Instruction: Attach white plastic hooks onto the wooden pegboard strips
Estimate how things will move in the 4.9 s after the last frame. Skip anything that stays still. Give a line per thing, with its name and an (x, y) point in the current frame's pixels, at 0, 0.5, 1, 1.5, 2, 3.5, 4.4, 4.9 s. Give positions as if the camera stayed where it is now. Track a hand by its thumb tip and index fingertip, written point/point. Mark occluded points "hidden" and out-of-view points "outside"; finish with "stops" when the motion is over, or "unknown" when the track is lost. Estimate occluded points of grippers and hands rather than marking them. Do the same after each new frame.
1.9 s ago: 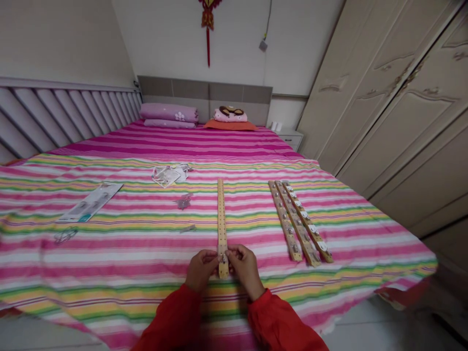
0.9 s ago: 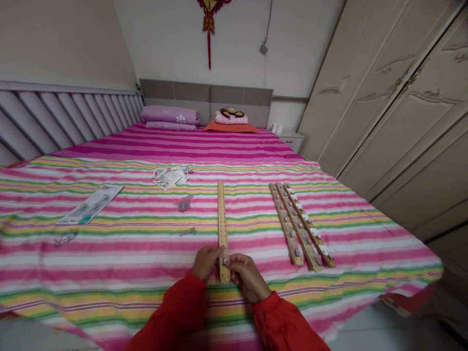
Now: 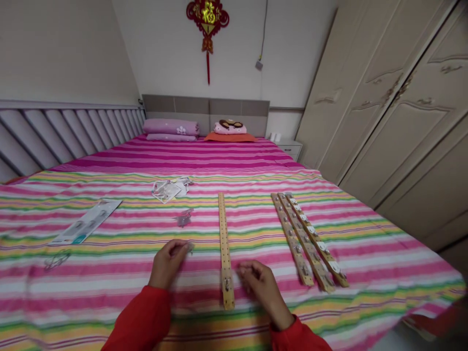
clear adhesive hook: (188, 249) (220, 257) (226, 251) (226, 252) (226, 253) (226, 257) (226, 268) (226, 268)
left hand: (191, 245)/(188, 245) (224, 246)/(221, 246) (227, 246)/(223, 246) (228, 248)/(224, 249) (226, 250)/(221, 250) (227, 246)/(220, 255) (181, 225)/(182, 226) (180, 225)/(183, 225)
right hand: (239, 268)/(239, 268) (225, 254)/(225, 253) (228, 250)/(232, 251) (229, 251)/(232, 253) (229, 254)/(232, 255) (224, 261)/(225, 259) (234, 258)/(234, 262) (234, 258)/(234, 262)

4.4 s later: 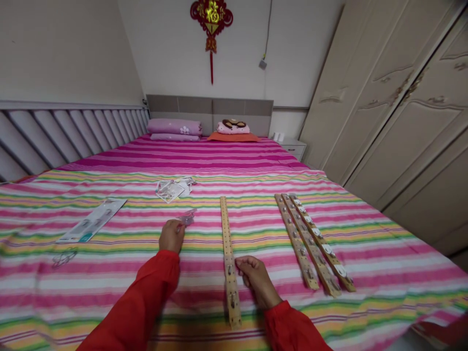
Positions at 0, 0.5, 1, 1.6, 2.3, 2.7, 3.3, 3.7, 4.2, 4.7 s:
clear adhesive hook: (187, 218) (187, 219) (196, 238) (208, 245) (219, 244) (220, 245) (220, 250) (224, 249) (228, 245) (229, 244)
left hand: (184, 225)/(185, 226) (183, 226)/(186, 225) (194, 236)/(190, 238) (205, 241)/(200, 244) (195, 241)/(192, 241) (213, 249)/(213, 237) (219, 251)/(218, 243) (222, 251)/(222, 255) (227, 246)/(226, 244) (227, 246)/(226, 245)
right hand: (237, 259)/(237, 263) (238, 260)/(237, 263) (238, 257)/(238, 262) (214, 241)/(213, 238) (224, 242)/(225, 243) (227, 245)/(228, 245) (229, 246)/(226, 243) (230, 246)/(230, 245) (231, 241)/(232, 241) (232, 240)/(233, 237)

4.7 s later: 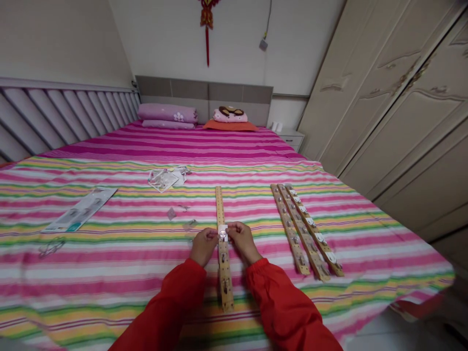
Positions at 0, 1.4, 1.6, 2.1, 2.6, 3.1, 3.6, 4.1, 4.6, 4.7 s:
clear adhesive hook: (192, 239) (192, 239) (192, 239) (192, 239) (190, 245) (210, 241) (221, 234) (221, 232) (221, 227) (221, 227)
left hand: (221, 236)/(220, 234) (219, 238)/(222, 228) (221, 238)/(224, 228) (190, 236)/(194, 230) (196, 243)/(197, 242) (211, 230)/(208, 233) (222, 236)/(217, 223) (218, 231)/(217, 229) stops
right hand: (226, 229)/(227, 227) (222, 237)/(224, 228) (223, 238)/(224, 227) (232, 236)/(231, 226) (233, 235)/(233, 231) (209, 249)/(216, 240) (221, 234)/(223, 231) (224, 230)/(222, 216) (222, 227)/(221, 228) (224, 225)/(222, 227)

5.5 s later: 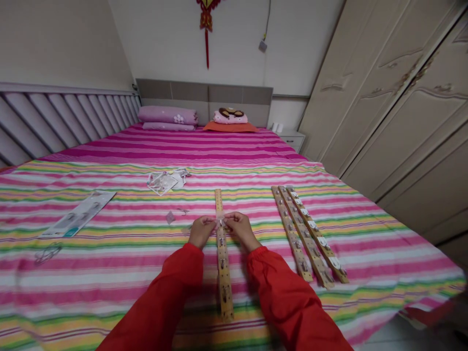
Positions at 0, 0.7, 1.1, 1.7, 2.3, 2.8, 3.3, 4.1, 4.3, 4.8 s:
wooden pegboard strip: (222, 247) (222, 247) (222, 247) (222, 247) (222, 247) (222, 247) (222, 253) (223, 262) stops
clear adhesive hook: (220, 220) (220, 222) (220, 221) (220, 224) (219, 231) stops
clear adhesive hook: (188, 229) (188, 229) (188, 229) (188, 229) (188, 229) (190, 229) (194, 232) (218, 234) stops
left hand: (220, 221)/(216, 222) (218, 223)/(216, 224) (219, 223)/(217, 218) (219, 223)/(220, 217) (192, 229)/(191, 225) (192, 227)/(190, 228) (194, 231)/(193, 230) (218, 244)/(216, 244) (220, 243)/(221, 243) (219, 232)/(217, 231)
right hand: (224, 220)/(225, 218) (221, 222)/(223, 220) (222, 224)/(222, 215) (223, 224)/(218, 221) (231, 224)/(229, 222) (228, 229)/(230, 228) (218, 256)/(227, 230) (223, 238)/(221, 226) (224, 233)/(221, 226) (226, 235)/(223, 228)

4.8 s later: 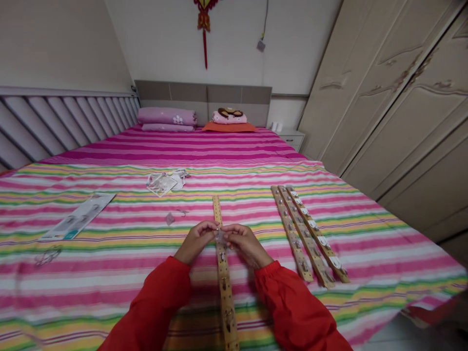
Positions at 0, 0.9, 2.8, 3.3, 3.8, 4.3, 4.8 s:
clear adhesive hook: (220, 235) (219, 221) (218, 221) (218, 221) (220, 225) stops
left hand: (219, 232)/(216, 231) (220, 219)/(216, 221) (217, 221)/(219, 213) (219, 223)/(217, 213) (223, 228)/(223, 221) (174, 224)/(171, 218) (173, 220)/(172, 220)
right hand: (225, 236)/(222, 229) (222, 214)/(224, 215) (218, 214)/(224, 215) unknown

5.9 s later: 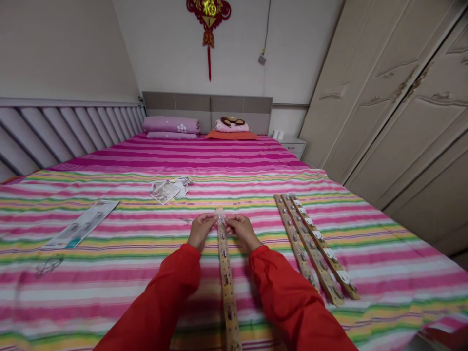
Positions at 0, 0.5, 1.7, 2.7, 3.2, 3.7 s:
clear adhesive hook: (186, 220) (186, 220) (186, 220) (174, 221) (174, 219) (205, 214)
left hand: (220, 216)/(217, 216) (221, 218)/(218, 218) (220, 221)/(222, 217) (169, 222)/(165, 219) (174, 220)/(172, 221) (202, 217)/(201, 214)
right hand: (225, 218)/(228, 222) (225, 220)/(228, 224) (222, 222)/(217, 218) unknown

